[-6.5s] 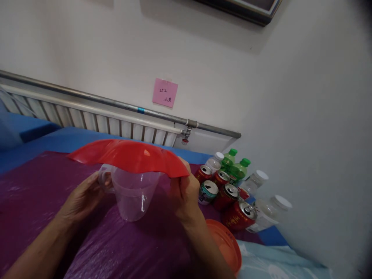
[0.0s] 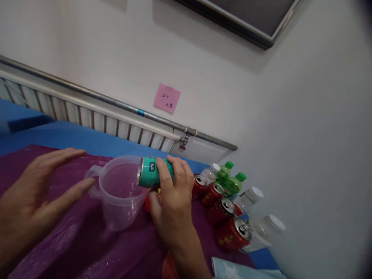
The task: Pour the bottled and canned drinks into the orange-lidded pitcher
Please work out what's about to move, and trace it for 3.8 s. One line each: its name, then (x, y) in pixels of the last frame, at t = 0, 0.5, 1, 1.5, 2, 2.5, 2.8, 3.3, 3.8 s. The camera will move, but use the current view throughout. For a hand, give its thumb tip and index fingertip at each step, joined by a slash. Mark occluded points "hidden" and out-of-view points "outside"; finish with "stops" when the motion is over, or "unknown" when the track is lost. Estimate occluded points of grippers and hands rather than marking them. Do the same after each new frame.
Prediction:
teal-green drink can: (155, 173) (147, 167) (120, 154) (122, 156) (116, 152) stops
left hand: (93, 176)/(85, 151) (144, 177)/(152, 154) (131, 167)/(122, 144) (132, 170)/(125, 146) (128, 165)/(118, 144) unknown
right hand: (161, 185)/(156, 159) (169, 188)/(163, 166) (148, 182)/(146, 172) (148, 182)/(141, 176) (148, 182)/(140, 178) stops

